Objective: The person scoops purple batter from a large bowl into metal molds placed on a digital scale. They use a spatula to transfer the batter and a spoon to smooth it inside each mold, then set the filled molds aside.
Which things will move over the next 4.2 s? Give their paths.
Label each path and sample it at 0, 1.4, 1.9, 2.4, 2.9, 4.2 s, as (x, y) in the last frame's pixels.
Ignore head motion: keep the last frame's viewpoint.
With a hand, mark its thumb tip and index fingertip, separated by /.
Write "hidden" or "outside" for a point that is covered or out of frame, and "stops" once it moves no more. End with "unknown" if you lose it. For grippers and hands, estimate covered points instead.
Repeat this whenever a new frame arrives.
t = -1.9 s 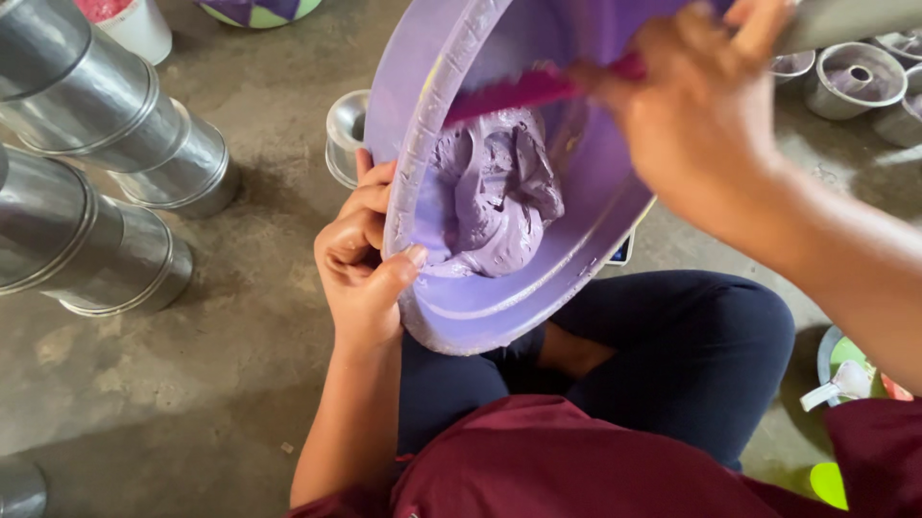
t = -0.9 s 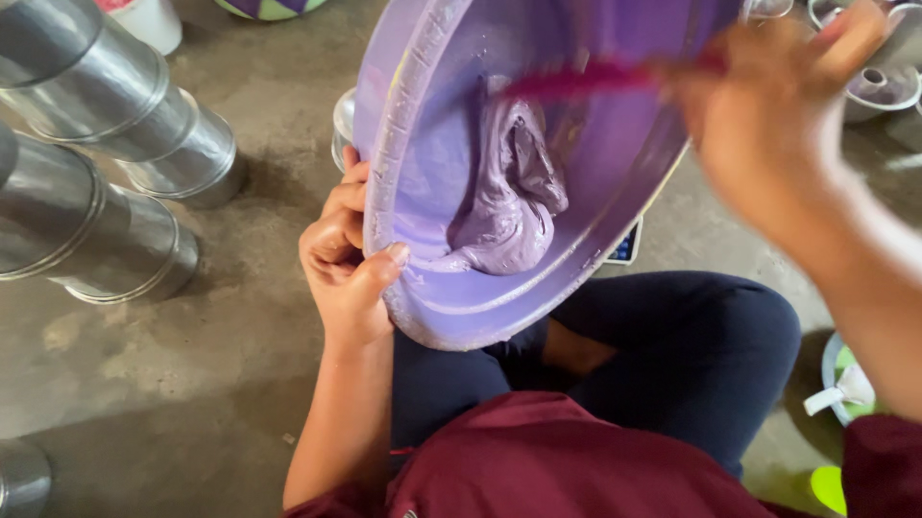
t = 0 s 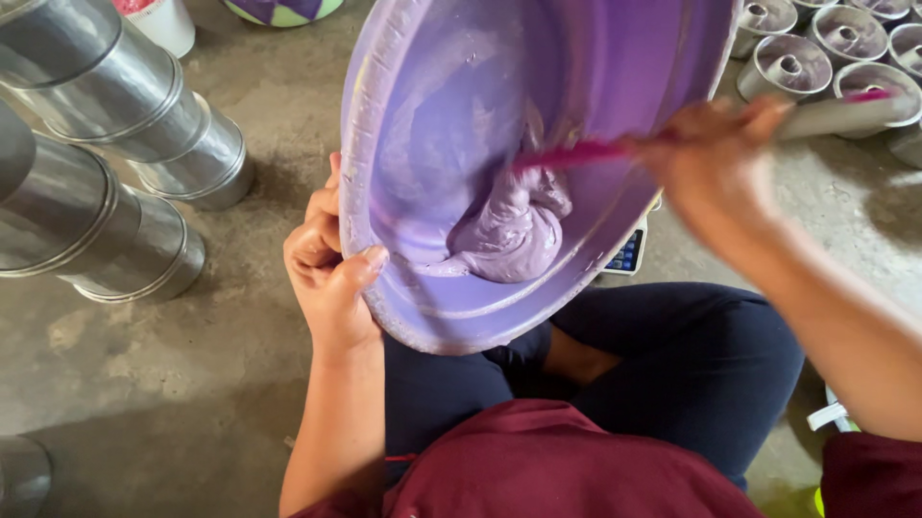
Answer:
large purple plastic bowl: (530, 144) (460, 123) (479, 125) (367, 118) (303, 117) (332, 119)
pink spatula with gray handle: (670, 138) (569, 246) (518, 268) (639, 140) (641, 147) (607, 167)
left hand: (377, 255)/(354, 269) (413, 230)/(393, 258) (438, 233)/(416, 260) (336, 224)/(324, 263) (268, 232)/(258, 275) (291, 209)/(282, 248)
right hand: (652, 152)/(635, 145) (570, 252)/(573, 240) (520, 259)/(505, 262) (650, 160)/(649, 146) (641, 154)/(643, 143) (619, 183)/(615, 157)

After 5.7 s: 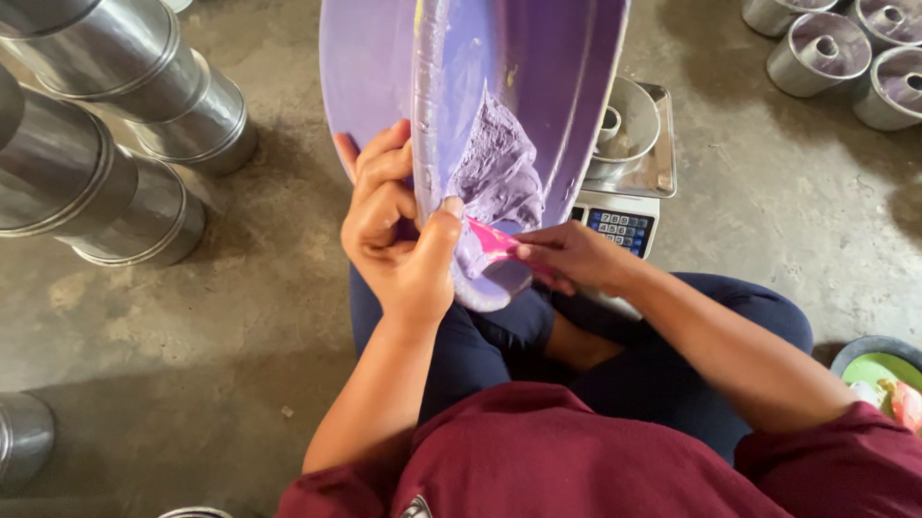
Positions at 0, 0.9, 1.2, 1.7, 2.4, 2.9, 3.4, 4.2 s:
large purple plastic bowl: (468, 115) (335, 119) (341, 118) (359, 112) (313, 98) (398, 103) (323, 105) (291, 82)
pink spatula with gray handle: (526, 253) (680, 125) (657, 153) (674, 138) (575, 260) (624, 209) (704, 134) (675, 162)
left hand: (446, 205)/(418, 233) (317, 201)/(303, 233) (317, 202)/(300, 234) (323, 188)/(308, 226) (314, 154)/(330, 194) (339, 177)/(320, 216) (246, 176)/(234, 197) (198, 173)/(168, 144)
right hand: (525, 249)/(509, 249) (689, 138)/(697, 123) (663, 160)/(669, 151) (671, 151)/(677, 134) (598, 282)/(581, 252) (634, 218)/(635, 198) (710, 133)/(684, 144) (653, 174)/(652, 177)

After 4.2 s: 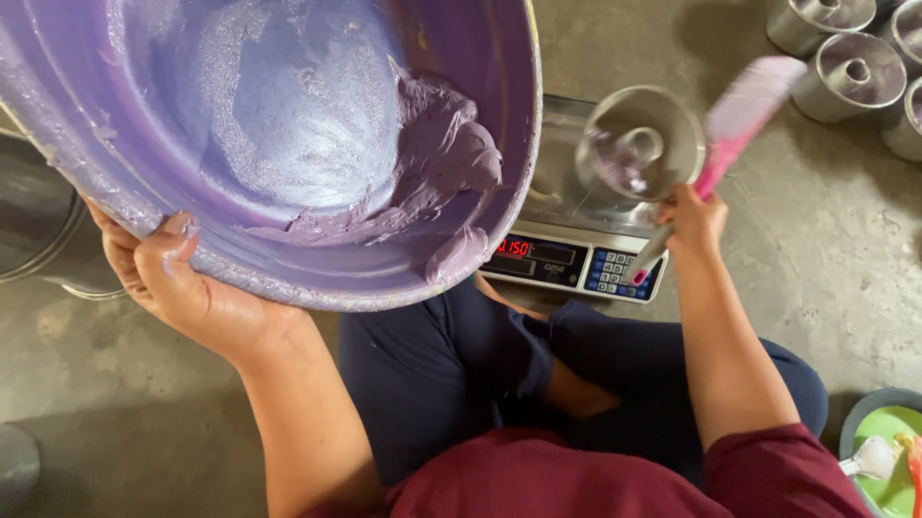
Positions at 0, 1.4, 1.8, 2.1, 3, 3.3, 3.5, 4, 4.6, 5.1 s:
large purple plastic bowl: (281, 122) (0, 219) outside (50, 190) (455, 166) (526, 159) (522, 159) (517, 153) (439, 142) (380, 138)
pink spatula with gray handle: (710, 173) (401, 124) (389, 135) (581, 84) (648, 188) (590, 207) (642, 215) (595, 264) (620, 233) (691, 147)
metal tube cake mold: (641, 144) (758, 213) stops
metal tube cake mold: hidden (342, 140) (351, 110) (467, 79) (641, 223) stops
left hand: (174, 235)/(139, 203) outside outside outside (355, 289)/(334, 310) (402, 298)/(375, 320) (397, 290)/(371, 311) (444, 276)/(404, 305) (414, 235)/(377, 270) (359, 239)/(331, 276)
right hand: (685, 185)/(683, 187) (388, 158)/(408, 141) (395, 159)/(401, 143) (550, 92)/(553, 98) (641, 200)/(629, 170) (608, 204)/(580, 197) (666, 224)/(644, 204) (606, 269)/(594, 253) (634, 234)/(616, 246) (692, 157)/(699, 141)

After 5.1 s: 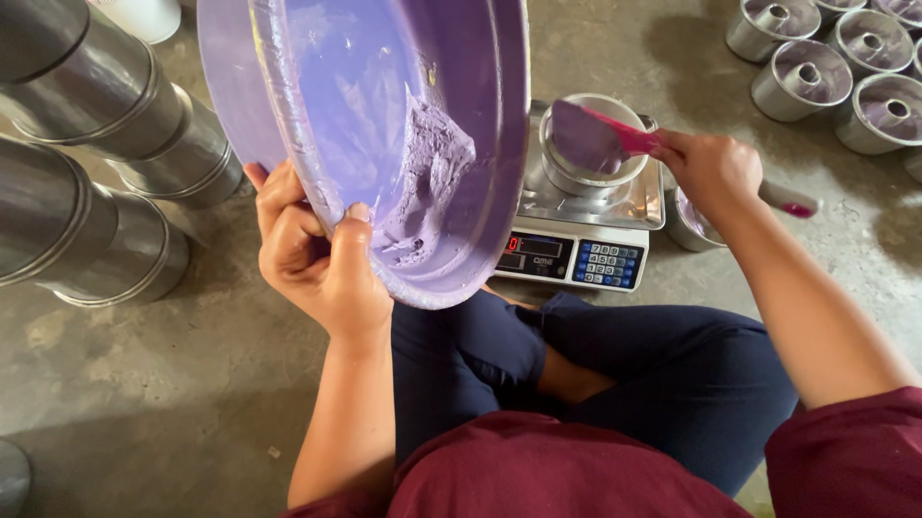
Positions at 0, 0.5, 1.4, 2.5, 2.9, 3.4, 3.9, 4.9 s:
large purple plastic bowl: (375, 122) (368, 128) (394, 133) (481, 130) (456, 121) (327, 120) (362, 127) (368, 107)
pink spatula with gray handle: (651, 145) (640, 160) (654, 148) (560, 220) (504, 276) (640, 164) (627, 169) (511, 203)
left hand: (356, 216)/(331, 250) (351, 212)/(329, 243) (364, 212)/(338, 240) (440, 277)/(411, 301) (445, 235)/(403, 263) (350, 211)/(315, 246) (358, 207)/(320, 241) (361, 127)/(346, 180)
right hand: (652, 154)/(657, 141) (646, 171)/(642, 156) (650, 167)/(655, 139) (564, 234)/(561, 213) (515, 263)/(501, 279) (643, 171)/(642, 155) (640, 178)/(632, 159) (550, 229)/(524, 194)

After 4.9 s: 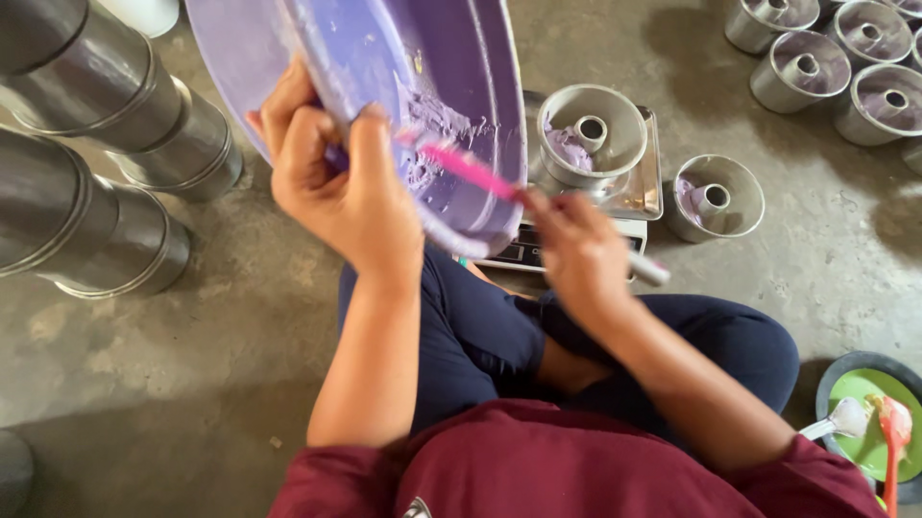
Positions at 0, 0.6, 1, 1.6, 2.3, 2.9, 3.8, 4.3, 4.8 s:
large purple plastic bowl: (375, 94) (352, 79) (430, 90) (339, 80) (367, 102) (439, 121) (478, 100) (396, 114) (299, 110)
pink spatula with gray handle: (516, 194) (618, 247) (599, 212) (653, 140) (649, 141) (602, 153) (494, 207) (620, 135) (676, 140)
left hand: (367, 114)/(352, 167) (303, 108)/(299, 153) (420, 184)/(372, 217) (392, 162)/(364, 201) (359, 173)/(316, 207) (340, 201)/(312, 223) (379, 314)/(369, 300) (346, 190)/(303, 222) (278, 193)/(244, 231)
right hand: (554, 221)/(529, 184) (635, 259)/(634, 237) (607, 223)/(603, 200) (646, 176)/(638, 160) (651, 162)/(669, 131) (599, 164)/(596, 132) (500, 217)/(491, 189) (630, 145)/(613, 145) (673, 165)/(681, 131)

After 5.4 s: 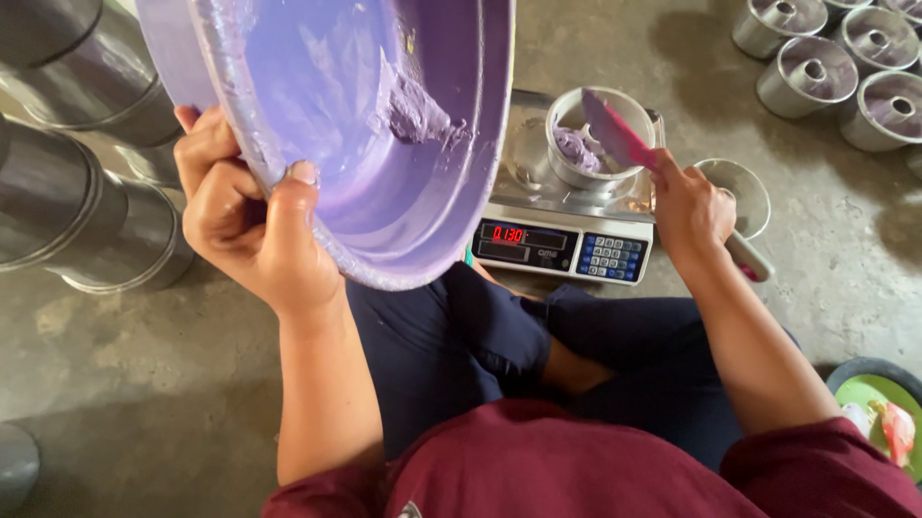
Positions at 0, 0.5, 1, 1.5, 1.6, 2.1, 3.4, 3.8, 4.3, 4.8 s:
large purple plastic bowl: (339, 115) (389, 78) (377, 78) (440, 85) (443, 83) (503, 115) (314, 103) (391, 118) (401, 80) (440, 105)
pink spatula with gray handle: (651, 161) (511, 195) (643, 217) (601, 215) (584, 234) (624, 167) (634, 170) (651, 153) (572, 238) (627, 208)
left hand: (304, 178)/(274, 213) (334, 46)/(325, 101) (278, 55)/(256, 113) (436, 136)/(381, 171) (458, 148)/(408, 182) (344, 160)/(309, 172) (328, 134)/(290, 169) (348, 129)/(305, 166) (361, 60)/(354, 100) (370, 135)/(321, 172)
right hand: (659, 172)/(660, 152) (543, 228)/(522, 187) (652, 231)/(651, 205) (609, 225)/(609, 202) (593, 247)/(585, 224) (624, 178)/(622, 154) (641, 188)/(644, 165) (649, 169)/(662, 143) (593, 263)/(581, 228) (632, 217)/(628, 197)

